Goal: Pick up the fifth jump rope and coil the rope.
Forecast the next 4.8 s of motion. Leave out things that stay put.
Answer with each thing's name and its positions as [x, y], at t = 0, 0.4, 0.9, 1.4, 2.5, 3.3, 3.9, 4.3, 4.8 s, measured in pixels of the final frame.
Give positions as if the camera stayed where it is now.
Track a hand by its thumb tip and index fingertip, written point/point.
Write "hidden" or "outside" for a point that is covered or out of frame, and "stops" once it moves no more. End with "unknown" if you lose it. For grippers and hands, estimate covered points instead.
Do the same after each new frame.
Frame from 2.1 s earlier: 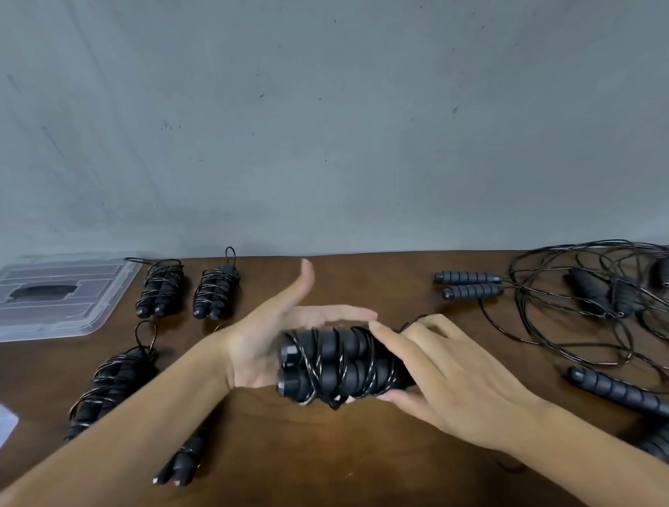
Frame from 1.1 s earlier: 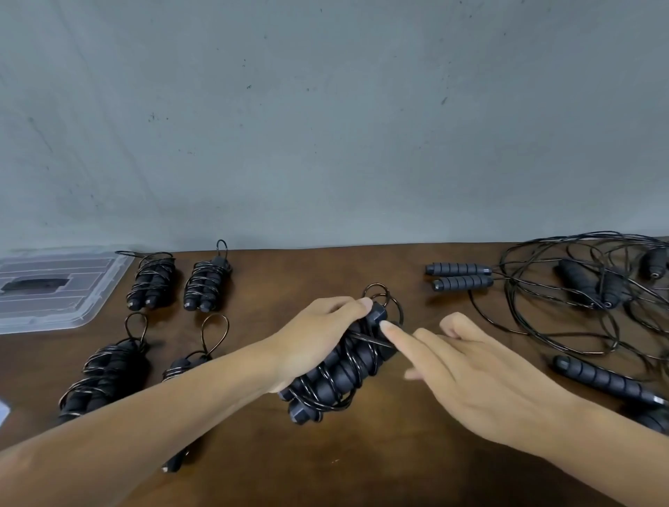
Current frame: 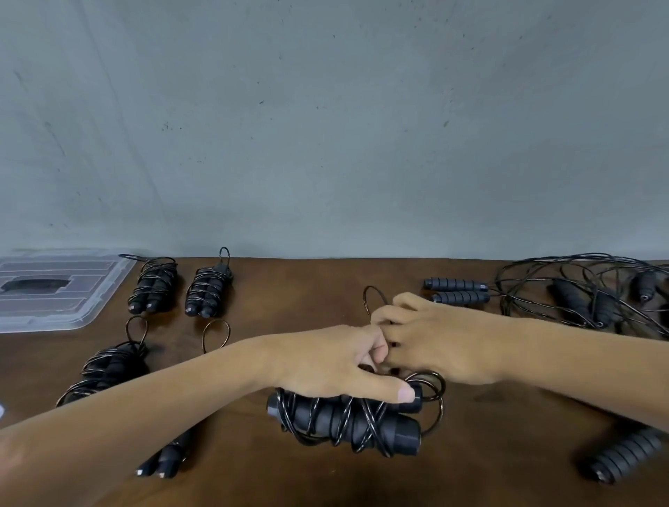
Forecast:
black jump rope with foam handles: [347, 418] [339, 411] [349, 374] [378, 376] [472, 378] [530, 390] [515, 386] [472, 384] [422, 380]
left hand: [408, 391]/[379, 366] [405, 378]/[375, 365] [385, 310]/[366, 339] [395, 303]/[403, 333] [467, 327]/[473, 334] [514, 341]/[516, 321] [512, 349]/[515, 315] [469, 334]/[456, 290] [414, 328]/[427, 338]
right hand: [399, 362]/[382, 367] [367, 327]/[388, 314] [426, 316]/[397, 324] [439, 338]/[420, 320] [546, 353]/[505, 333] [538, 338]/[557, 353] [505, 337]/[546, 345] [483, 332]/[461, 307] [435, 314]/[437, 310]

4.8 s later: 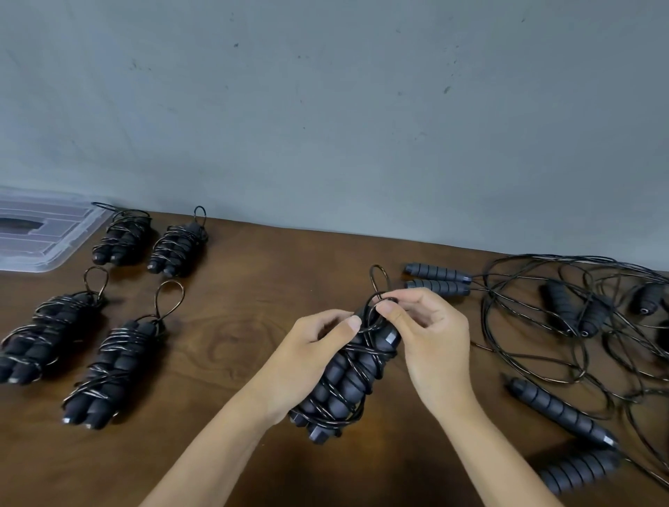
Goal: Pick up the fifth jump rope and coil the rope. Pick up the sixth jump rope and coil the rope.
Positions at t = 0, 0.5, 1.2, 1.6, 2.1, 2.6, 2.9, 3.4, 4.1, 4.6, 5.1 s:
black jump rope with foam handles: [348, 373] [293, 363] [255, 352] [254, 306] [247, 242] [242, 260] stops
black jump rope with foam handles: [438, 280] [438, 280] [438, 280] [438, 280] [438, 280] [438, 280] [438, 280] [438, 280] [442, 271] [495, 222] [574, 202]
left hand: [354, 317]/[369, 329] [301, 302]/[311, 336] [253, 301]/[284, 309] [254, 292]/[268, 265] [256, 257]/[248, 225] [276, 262]/[258, 224] [337, 276]/[324, 243] [407, 299]/[395, 281] [428, 276]/[417, 257] [512, 232]/[502, 223] [597, 214]/[593, 196]
right hand: [380, 305]/[382, 302] [327, 294]/[328, 288] [294, 291]/[305, 291] [297, 276]/[317, 248] [299, 294]/[313, 273] [334, 303]/[343, 285] [392, 313]/[387, 301] [455, 287]/[461, 260] [456, 288]/[462, 261] [499, 248]/[520, 229] [613, 220]/[588, 213]

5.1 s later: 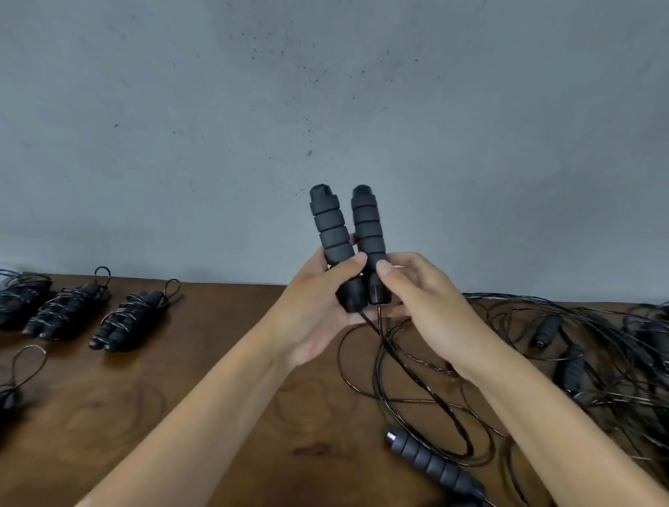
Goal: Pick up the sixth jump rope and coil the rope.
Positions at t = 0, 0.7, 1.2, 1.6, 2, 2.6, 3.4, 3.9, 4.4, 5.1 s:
black jump rope with foam handles: [353, 247] [371, 263] [386, 312] [394, 319] [381, 328] [328, 322] [388, 377] [420, 402] [381, 341] [313, 296]
left hand: [366, 257]/[374, 240] [391, 283]/[403, 273] [406, 336]/[418, 322] [410, 347]/[425, 364] [415, 376]/[419, 375] [353, 359]/[346, 365] [382, 423]/[371, 420] [387, 462]/[379, 459] [374, 399]/[388, 397] [334, 329]/[333, 325]
right hand: [378, 262]/[375, 255] [391, 291]/[379, 273] [388, 288]/[377, 283] [389, 299]/[386, 288] [386, 323]/[375, 316] [412, 414]/[412, 436] [398, 338]/[407, 336] [373, 334]/[365, 332] [381, 358]/[385, 379] [363, 379]/[361, 380]

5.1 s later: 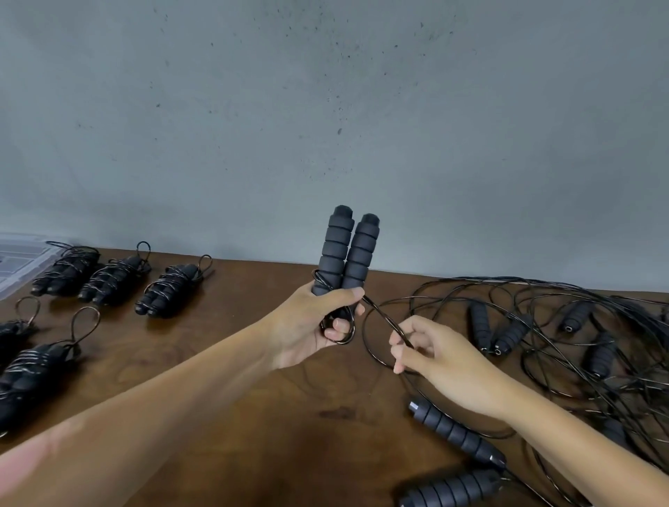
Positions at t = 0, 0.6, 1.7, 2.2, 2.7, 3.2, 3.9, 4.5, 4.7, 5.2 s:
black jump rope with foam handles: [344, 264] [352, 308] [394, 314] [348, 281] [363, 285] [396, 330] [386, 310] [336, 290] [331, 291] [340, 316]
left hand: [364, 296]/[362, 293] [360, 342]/[343, 324] [386, 347]/[384, 329] [357, 295]/[349, 305] [371, 308]/[358, 304] [383, 360]/[366, 334] [384, 344]/[382, 331] [345, 300]/[343, 313] [340, 303]/[333, 313] [340, 343]/[322, 333]
right hand: [391, 344]/[389, 344] [381, 324]/[393, 327] [409, 307]/[409, 310] [395, 327]/[384, 323] [405, 308]/[386, 298] [423, 308]/[421, 306] [430, 305]/[428, 319] [427, 312]/[423, 313] [429, 297]/[421, 298] [350, 275]/[354, 283]

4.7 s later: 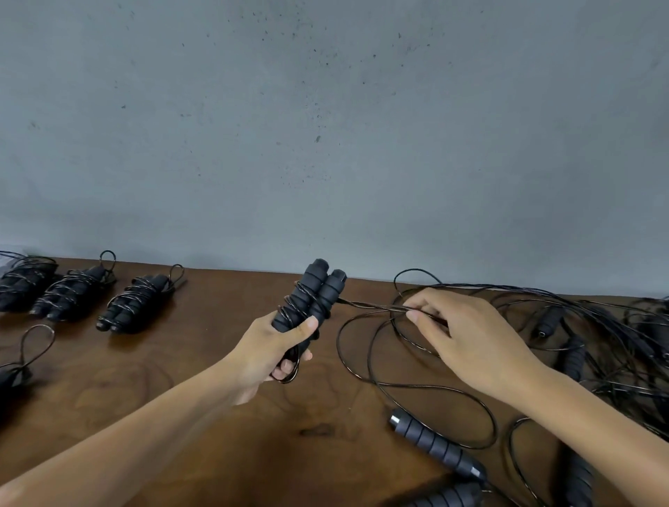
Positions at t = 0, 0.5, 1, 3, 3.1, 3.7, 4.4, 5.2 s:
black jump rope with foam handles: [308, 305] [318, 332] [268, 331] hidden [117, 362] [96, 337] [122, 313] [80, 285]
left hand: [318, 317]/[311, 327] [318, 360]/[299, 349] [259, 366]/[246, 346] unknown
right hand: [409, 311]/[401, 311] [328, 290]/[332, 298] [296, 283]/[303, 286] unknown

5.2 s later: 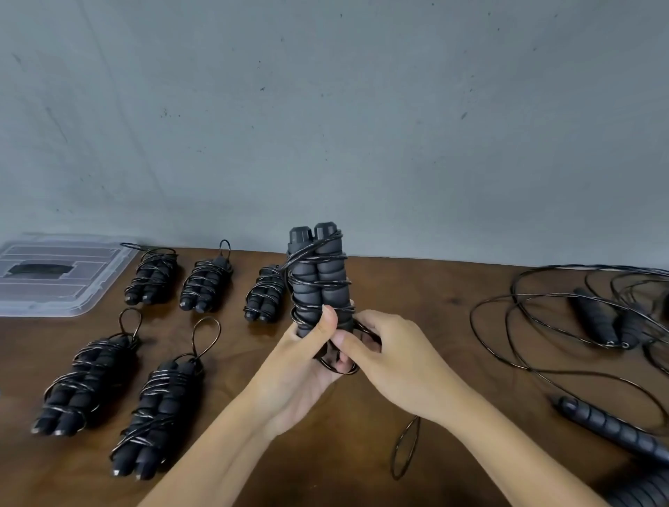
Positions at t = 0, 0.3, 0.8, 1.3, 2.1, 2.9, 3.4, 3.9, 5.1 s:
black jump rope with foam handles: [319, 284] [334, 297] [345, 296] [358, 353] [343, 376] [351, 358] [350, 395] [342, 405] [383, 381]
left hand: [341, 305]/[359, 320] [348, 322]/[379, 321] [360, 326]/[377, 317] [353, 392]/[365, 303] [390, 351]/[361, 362] [390, 323]/[381, 329] [414, 393]/[407, 383] [403, 414]/[396, 386] [398, 310]/[418, 316]
right hand: [332, 330]/[335, 348] [349, 339]/[378, 379] [358, 336]/[383, 371] [362, 367]/[402, 366] [403, 334]/[382, 319] [427, 365]/[416, 382] [421, 361]/[420, 380] [419, 329]/[397, 343] [411, 320]/[398, 308]

